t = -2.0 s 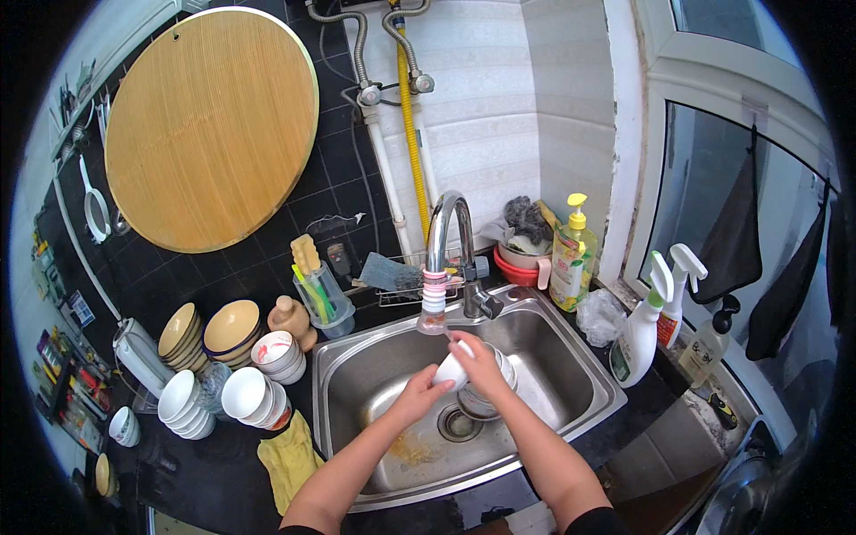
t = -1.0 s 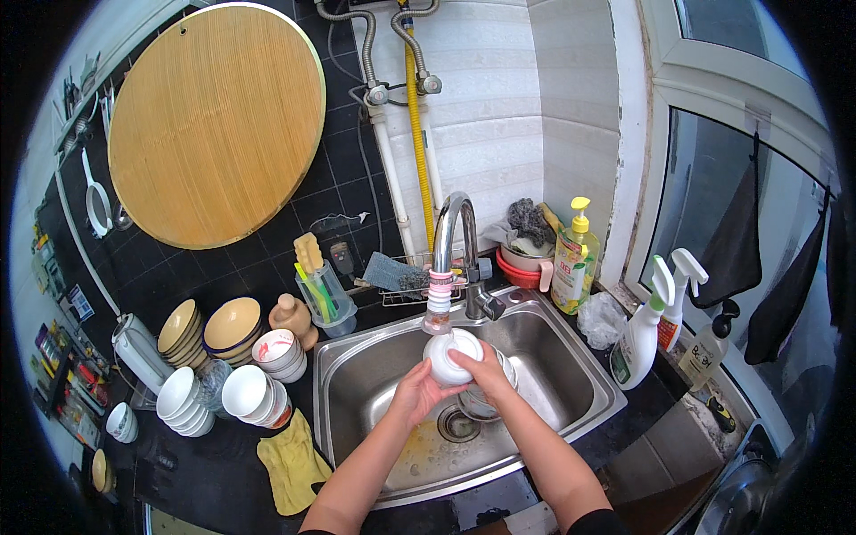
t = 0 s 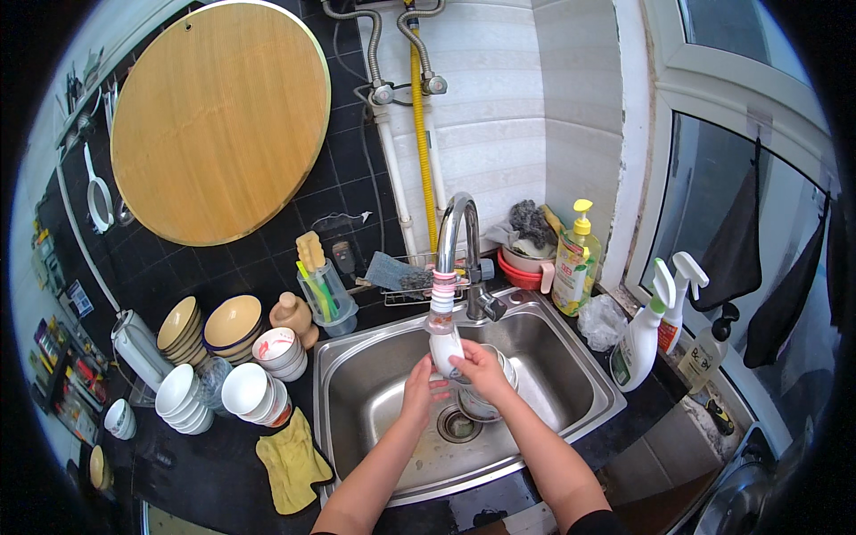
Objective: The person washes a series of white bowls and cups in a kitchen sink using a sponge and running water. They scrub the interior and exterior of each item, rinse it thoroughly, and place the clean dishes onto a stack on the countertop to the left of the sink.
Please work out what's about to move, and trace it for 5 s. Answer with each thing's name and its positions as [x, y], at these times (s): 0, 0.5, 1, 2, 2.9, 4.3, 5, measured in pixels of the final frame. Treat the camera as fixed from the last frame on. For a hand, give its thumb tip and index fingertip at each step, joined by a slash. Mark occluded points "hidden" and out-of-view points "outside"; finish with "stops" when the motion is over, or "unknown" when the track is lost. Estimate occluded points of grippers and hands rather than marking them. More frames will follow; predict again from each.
small white patterned bowl: [445, 353] [440, 360] [454, 360] [357, 394] [254, 435] [234, 445] [234, 445]
small white patterned bowl: [488, 361] [488, 361] [488, 361] [496, 364] [493, 345] [471, 346] [467, 369]
grey scrubbing cloth: hidden hidden [486, 367] [482, 375] hidden hidden [479, 335]
left hand: [428, 360]/[437, 361] [434, 370]/[436, 367] [443, 372]/[455, 372] [371, 411]/[353, 377] [242, 440]/[248, 439] [321, 411]/[327, 413] [465, 388]/[458, 372]
right hand: [450, 359]/[448, 344] [449, 391]/[447, 365] [521, 369]/[508, 356] [485, 387]/[491, 369] [485, 350]/[492, 345] [500, 323]/[474, 324] [491, 339]/[481, 345]

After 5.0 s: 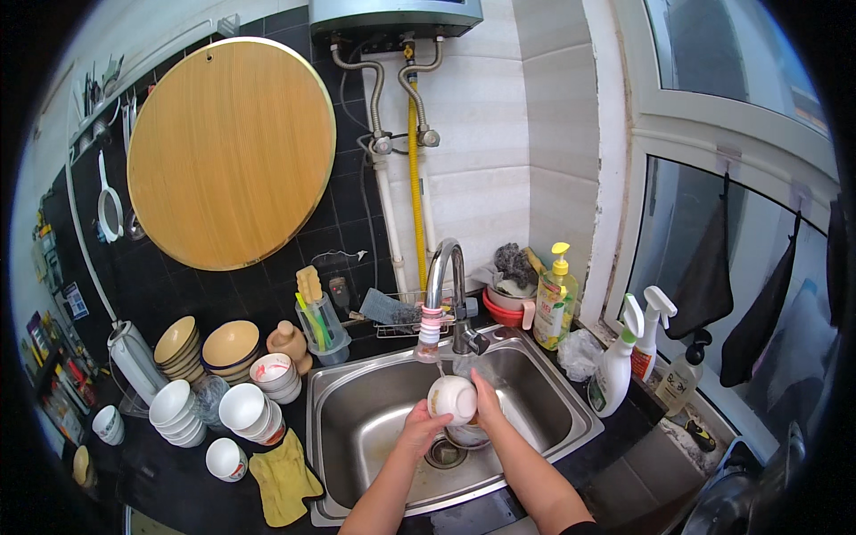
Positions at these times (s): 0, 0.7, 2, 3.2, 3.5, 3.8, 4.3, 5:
small white patterned bowl: [452, 399] [449, 399] [439, 391] [455, 397] [459, 393] [436, 414] [445, 416] [438, 407]
grey scrubbing cloth: [464, 368] [454, 365] [468, 380] [481, 382] [483, 370] [434, 407] [431, 395] [441, 412]
left hand: [450, 415]/[443, 401] [459, 416]/[452, 403] [431, 400]/[432, 390] [432, 401]/[441, 393] [441, 402]/[444, 400] [420, 397]/[442, 397] [436, 405]/[451, 400] [429, 402]/[436, 395]
right hand: [475, 371]/[466, 377] [458, 378]/[452, 365] [462, 376]/[462, 373] [481, 374]/[468, 378] [484, 364]/[480, 370] [430, 408]/[433, 403] [442, 405]/[433, 397] [442, 415]/[439, 408]

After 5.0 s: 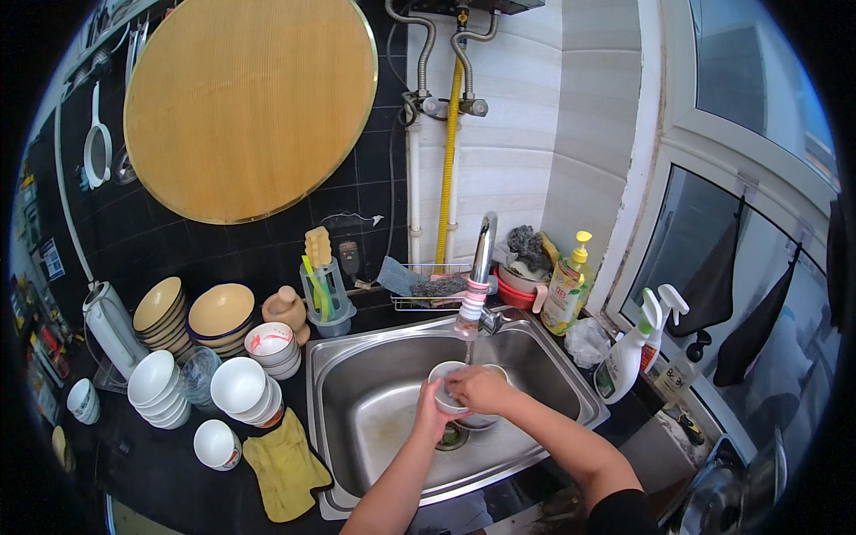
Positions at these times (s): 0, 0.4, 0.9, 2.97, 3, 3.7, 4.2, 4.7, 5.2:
grey scrubbing cloth: [452, 392] [446, 402] [467, 399] hidden hidden [487, 379] stops
left hand: [441, 380]/[445, 374] [436, 379]/[435, 373] [438, 386]/[418, 368] [464, 421]/[465, 386] [462, 419]/[462, 384] [439, 385]/[428, 374] [450, 390]/[426, 371] [435, 393]/[417, 378] [452, 390]/[426, 369]
right hand: [456, 395]/[451, 387] [457, 410]/[451, 407] [467, 387]/[471, 387] [474, 370]/[477, 360] [473, 370]/[476, 360] [459, 380]/[468, 372] [444, 389]/[449, 390] [448, 386]/[457, 386] [440, 393]/[446, 402]

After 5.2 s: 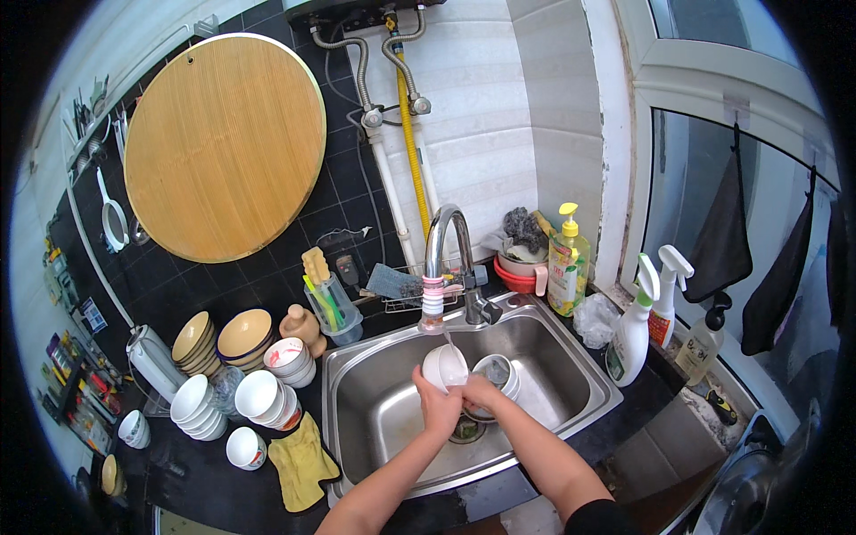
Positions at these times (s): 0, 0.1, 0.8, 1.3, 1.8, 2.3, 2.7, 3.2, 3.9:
small white patterned bowl: [445, 369] [449, 377] [462, 396] [455, 387] [462, 376] [467, 370] [458, 369] [447, 366] [438, 386]
left hand: [450, 385]/[423, 367] [442, 389]/[424, 374] [448, 405]/[450, 398] [430, 384]/[445, 390] [461, 405]/[460, 392] [463, 391]/[465, 390] [442, 384]/[456, 379] [430, 383]/[442, 384] [427, 396]/[438, 393]
right hand: [446, 389]/[457, 397] [455, 385]/[467, 384] [461, 378]/[469, 374] [472, 385]/[472, 383] [483, 362]/[485, 366] [455, 374]/[475, 347] [478, 345]/[464, 355] [457, 371]/[453, 357] [486, 380]/[486, 373]

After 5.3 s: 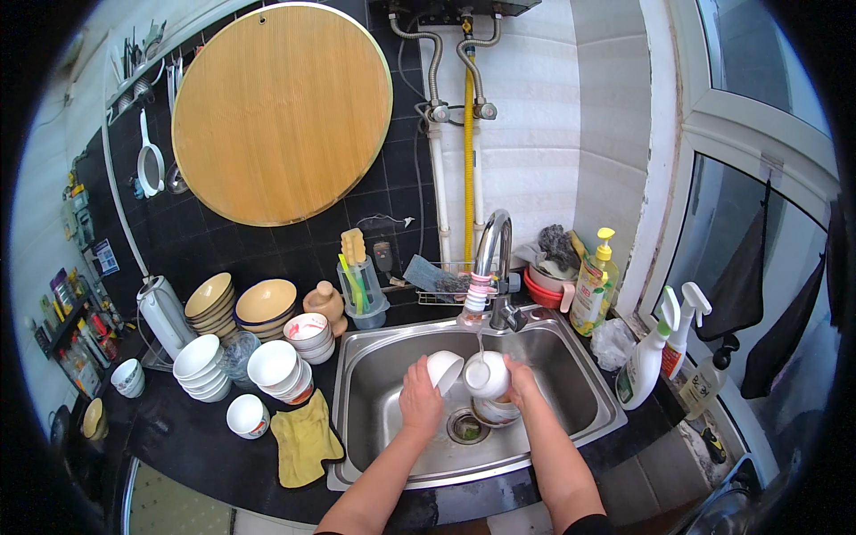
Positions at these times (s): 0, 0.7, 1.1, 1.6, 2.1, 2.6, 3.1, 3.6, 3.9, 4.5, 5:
small white patterned bowl: [443, 370] [406, 379] [380, 398] [265, 405] [250, 409] [248, 407] [249, 406] [239, 408] stops
grey scrubbing cloth: [515, 358] hidden hidden hidden hidden hidden hidden hidden hidden hidden [475, 366]
left hand: [434, 385]/[425, 358] [386, 392]/[392, 365] [364, 404]/[362, 379] [247, 408]/[250, 401] [236, 413]/[233, 413] [233, 415]/[229, 413] [236, 413]/[230, 411] [218, 388]/[212, 390] [339, 393]/[339, 393] [481, 383]/[485, 374] [481, 387]/[477, 375]

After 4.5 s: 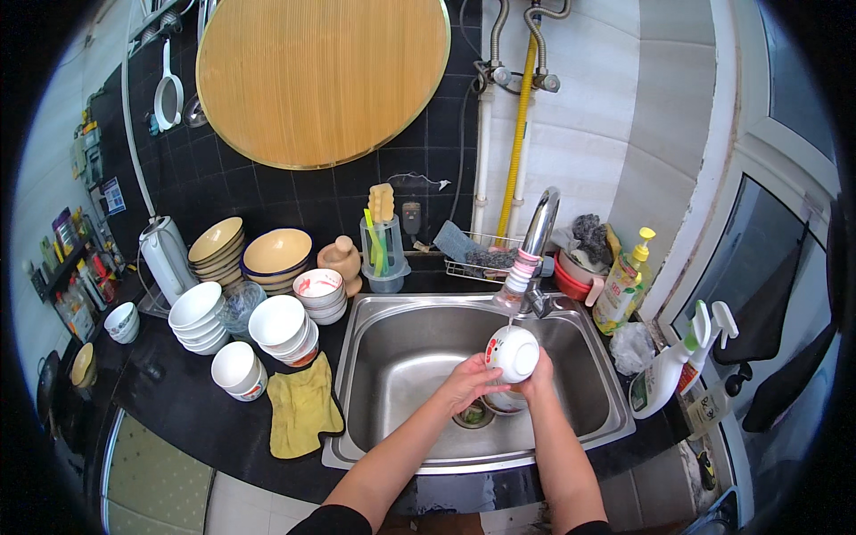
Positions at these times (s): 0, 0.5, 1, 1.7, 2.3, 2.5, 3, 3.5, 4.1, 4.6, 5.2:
small white bowl with red print: [512, 353] [489, 355] [491, 359] [477, 352] [491, 350] [494, 348] [500, 348] [483, 358] [489, 364] [488, 361] [488, 372]
grey scrubbing cloth: hidden [492, 348] [488, 349] [500, 345] [530, 340] hidden hidden hidden hidden hidden hidden
left hand: [500, 368]/[504, 358] [496, 372]/[493, 358] [499, 383]/[499, 367] [482, 363]/[484, 351] [481, 356]/[490, 345] [476, 354]/[487, 343] [487, 357]/[477, 350] [470, 368]/[467, 366] [475, 377]/[466, 354] [471, 370]/[468, 360] [463, 350]/[479, 370]
right hand: [536, 342]/[520, 336] [490, 356]/[499, 358] [494, 355]/[497, 336] [501, 352]/[503, 335] [532, 349]/[543, 340] [521, 340]/[505, 341] [507, 347]/[505, 346] [478, 383]/[480, 357] [491, 373]/[514, 359] [501, 367]/[511, 366] [510, 372]/[503, 383]

